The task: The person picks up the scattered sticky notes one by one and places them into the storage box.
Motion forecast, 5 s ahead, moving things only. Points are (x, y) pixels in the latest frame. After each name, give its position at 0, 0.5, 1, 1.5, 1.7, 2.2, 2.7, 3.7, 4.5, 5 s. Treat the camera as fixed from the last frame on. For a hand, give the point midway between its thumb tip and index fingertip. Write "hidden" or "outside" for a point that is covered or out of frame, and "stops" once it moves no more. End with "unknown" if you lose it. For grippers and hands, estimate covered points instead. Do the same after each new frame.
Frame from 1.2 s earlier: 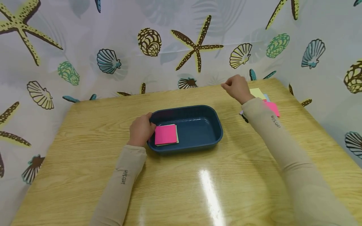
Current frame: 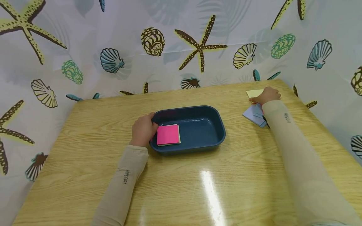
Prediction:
yellow sticky note: (255, 94) (255, 93) (245, 88) (218, 80) (207, 90) (181, 115) (169, 129) (168, 135) stops
right hand: (256, 98) (258, 93) (249, 86) (224, 78) (211, 87) (185, 110) (172, 123) (171, 128) (172, 128) (172, 122)

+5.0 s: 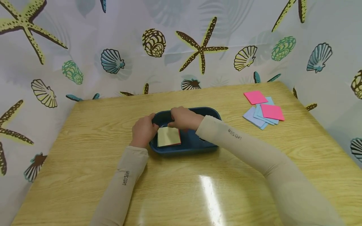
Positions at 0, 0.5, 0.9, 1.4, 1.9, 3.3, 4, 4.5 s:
pink sticky note: (256, 97) (256, 97) (256, 97) (253, 97) (254, 97) (203, 103) (191, 126) (191, 132)
right hand: (173, 123) (201, 98) (245, 90) (257, 102) (257, 100) (206, 98) (192, 118) (191, 123)

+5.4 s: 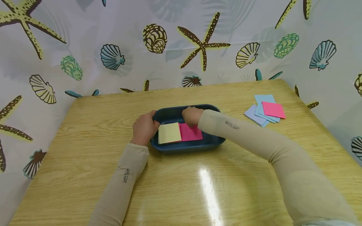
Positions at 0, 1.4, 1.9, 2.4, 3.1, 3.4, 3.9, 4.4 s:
pink sticky note: (273, 110) (273, 110) (272, 108) (271, 107) (234, 85) (212, 102) (195, 124) (191, 129)
right hand: (189, 123) (264, 104) unknown

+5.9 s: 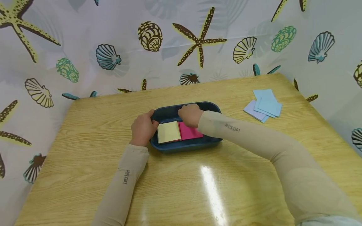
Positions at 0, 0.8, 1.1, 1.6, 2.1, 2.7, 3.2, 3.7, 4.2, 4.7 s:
light blue sticky note: (270, 107) (270, 107) (271, 108) (271, 108) (249, 100) (215, 89) (197, 112) (191, 124) (190, 128) (191, 130)
right hand: (185, 119) (259, 97) (267, 103) (269, 102) unknown

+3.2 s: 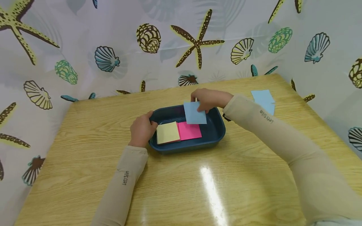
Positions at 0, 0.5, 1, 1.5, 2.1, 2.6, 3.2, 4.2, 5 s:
light blue sticky note: (195, 113) (189, 124) (188, 129) stops
light blue sticky note: (266, 107) (266, 107) (266, 107) (266, 107) (266, 107) (266, 107) (262, 108) (259, 101) (201, 102)
right hand: (195, 108) (189, 118) (191, 120) (190, 121) (205, 102) unknown

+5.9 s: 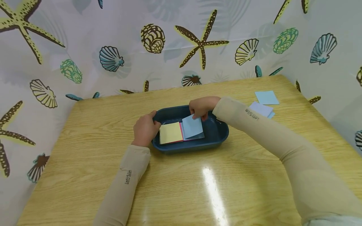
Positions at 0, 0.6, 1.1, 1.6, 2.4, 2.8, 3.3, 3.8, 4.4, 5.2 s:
light blue sticky note: (267, 97) (267, 97) (267, 97) (267, 97) (267, 97) (268, 96) (269, 95) (260, 83) (222, 86) (196, 120)

